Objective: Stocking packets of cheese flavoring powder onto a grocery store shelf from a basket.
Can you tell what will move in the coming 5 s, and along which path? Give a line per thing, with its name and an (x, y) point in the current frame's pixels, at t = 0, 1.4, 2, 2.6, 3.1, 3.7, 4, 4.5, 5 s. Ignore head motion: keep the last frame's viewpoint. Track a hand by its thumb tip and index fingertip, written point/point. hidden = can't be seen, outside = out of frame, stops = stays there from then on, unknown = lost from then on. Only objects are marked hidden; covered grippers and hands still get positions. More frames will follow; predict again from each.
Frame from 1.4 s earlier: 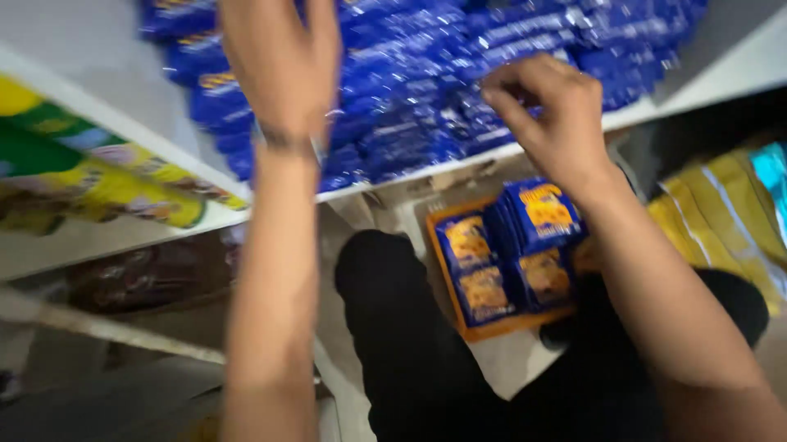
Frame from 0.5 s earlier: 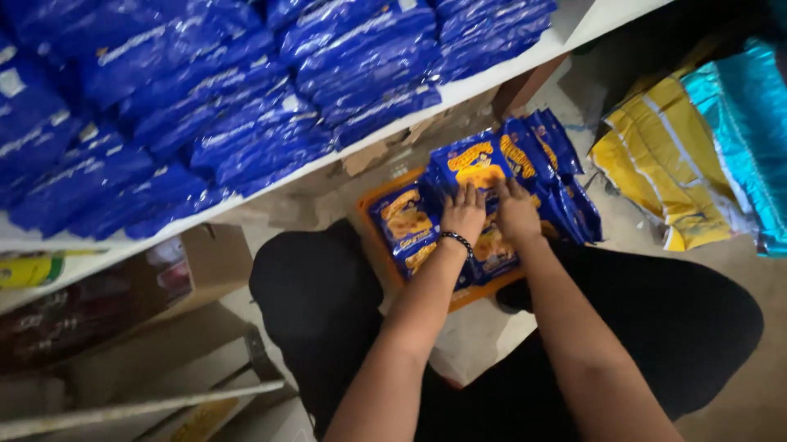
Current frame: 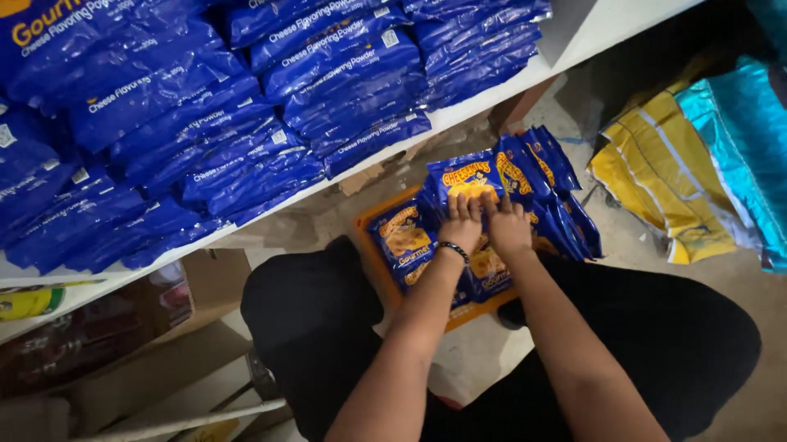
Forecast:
blue Cheesemiss cheese powder packet: (470, 187) (456, 259) (455, 255) (442, 231) (437, 228) (433, 225) (434, 223) (438, 244) (426, 236)
left hand: (472, 219)/(472, 198) (427, 233)/(431, 229) (410, 226)/(412, 232) (393, 209)/(408, 220) (404, 215)/(383, 184) (387, 209)/(398, 192) (387, 203)/(402, 193) (385, 201)/(412, 196) (354, 190)/(417, 198)
right hand: (493, 220)/(486, 194) (484, 242)/(481, 232) (485, 235)/(478, 231) (465, 230)/(453, 222) (482, 263)/(466, 245) (457, 215)/(451, 194) (460, 212)/(456, 189) (429, 238)/(444, 215) (450, 224)/(462, 181)

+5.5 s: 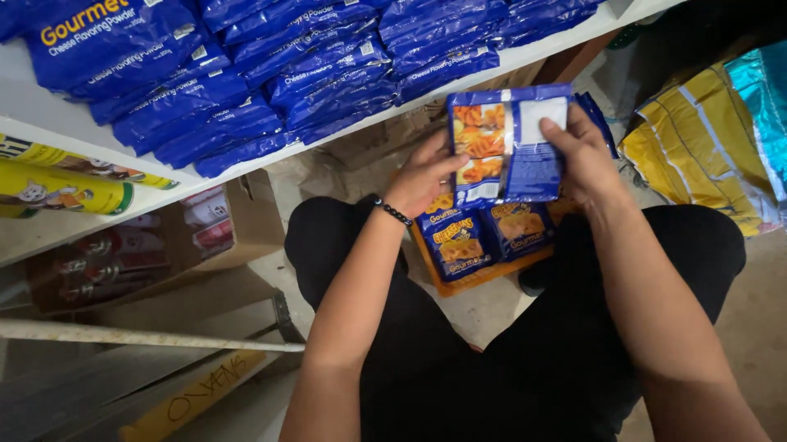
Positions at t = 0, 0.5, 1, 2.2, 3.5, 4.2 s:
blue Cheesemiss cheese powder packet: (508, 146) (516, 137) (512, 138) (512, 142) (532, 121) (532, 119)
left hand: (460, 148)/(470, 131) (470, 158)/(468, 124) (473, 158)/(473, 130) (466, 148)/(465, 125) stops
right hand: (541, 123)/(537, 109) (554, 111)/(551, 95) (549, 117)/(547, 98) (549, 120)/(544, 101) (574, 104)/(565, 86) (575, 101)/(566, 85)

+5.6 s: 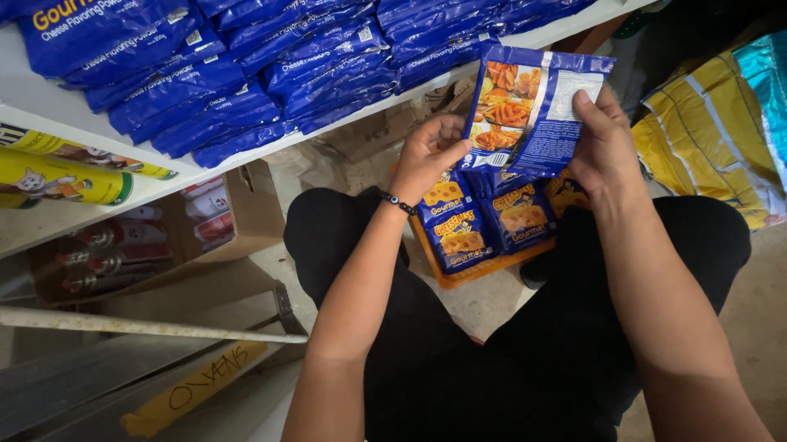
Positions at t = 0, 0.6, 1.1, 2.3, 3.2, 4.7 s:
blue Cheesemiss cheese powder packet: (536, 112) (535, 113) (535, 113) (535, 115) (532, 119) (521, 123)
right hand: (579, 93)/(571, 77) (579, 93)/(569, 78) (579, 92)/(568, 78) (579, 92)/(568, 80) (576, 95)/(566, 81) (552, 122)/(551, 117)

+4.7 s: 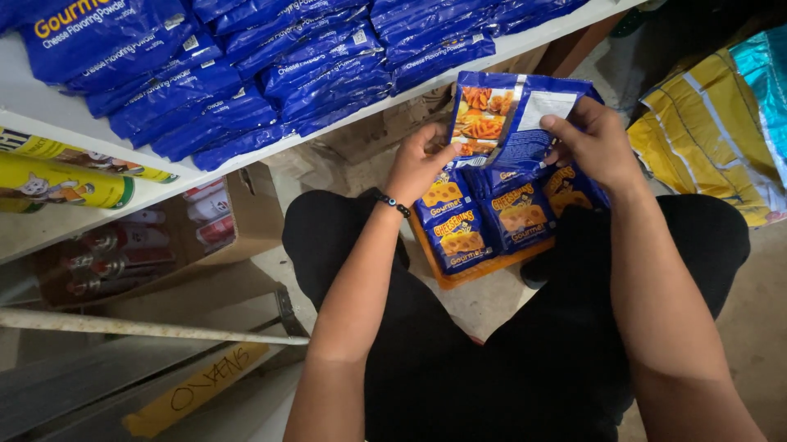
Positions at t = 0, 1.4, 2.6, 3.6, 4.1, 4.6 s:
left hand: (460, 146)/(456, 137) (455, 145)/(455, 143) (454, 140)/(454, 143) (454, 138)/(457, 147) (446, 136)/(452, 140) (448, 133)/(452, 138)
right hand: (546, 121)/(546, 116) (541, 115)/(542, 110) (557, 103)/(544, 109) (559, 100)/(546, 111) (577, 92)/(551, 98) (556, 116)/(556, 128)

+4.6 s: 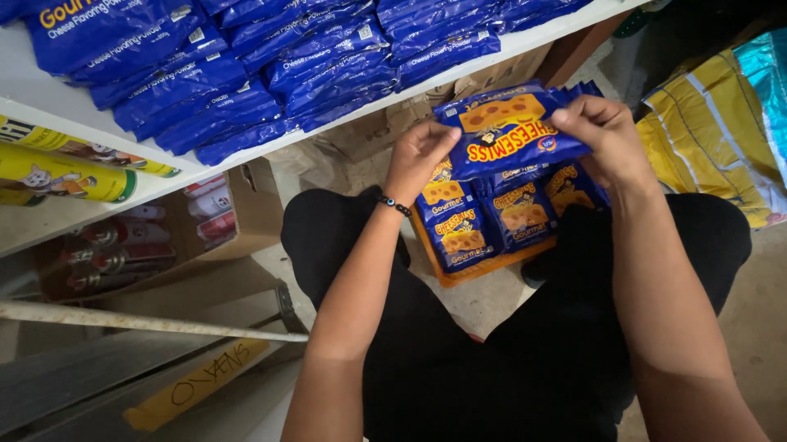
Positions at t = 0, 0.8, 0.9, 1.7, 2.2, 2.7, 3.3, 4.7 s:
blue Cheesemiss cheese powder packet: (509, 129) (489, 131) (487, 134) (490, 139) (488, 145) (546, 118) (492, 149) (468, 128)
left hand: (452, 132)/(455, 136) (446, 125)/(460, 122) (447, 127)/(460, 122) (440, 116)/(460, 115) (458, 136)/(461, 128) (522, 197)/(532, 147) (454, 137)/(461, 119) (433, 123)/(459, 115)
right hand: (560, 115)/(560, 127) (532, 144)/(546, 80) (532, 139)/(541, 92) (531, 125)/(524, 117) (538, 119)/(526, 124) (572, 118)/(565, 95) (532, 154)/(521, 115) (500, 140)/(499, 104)

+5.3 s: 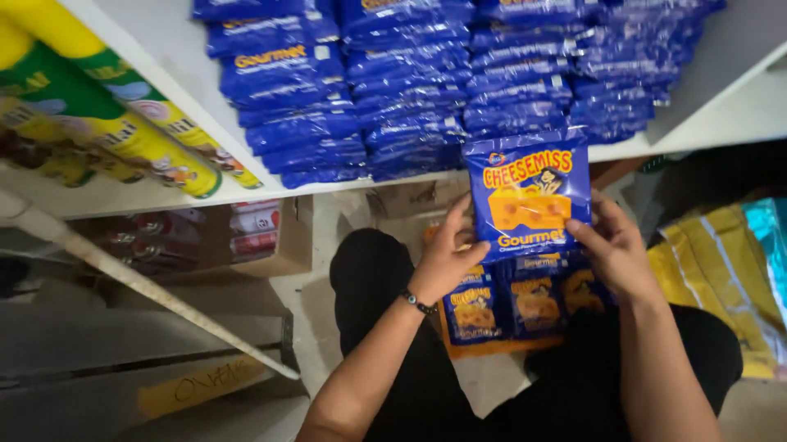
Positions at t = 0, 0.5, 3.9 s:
blue Cheesemiss cheese powder packet: (529, 194) (468, 75) hidden
left hand: (487, 243)/(470, 192) (418, 139)/(389, 70) unknown
right hand: (570, 221)/(572, 191) (529, 115)/(532, 62) (587, 66)/(594, 46)

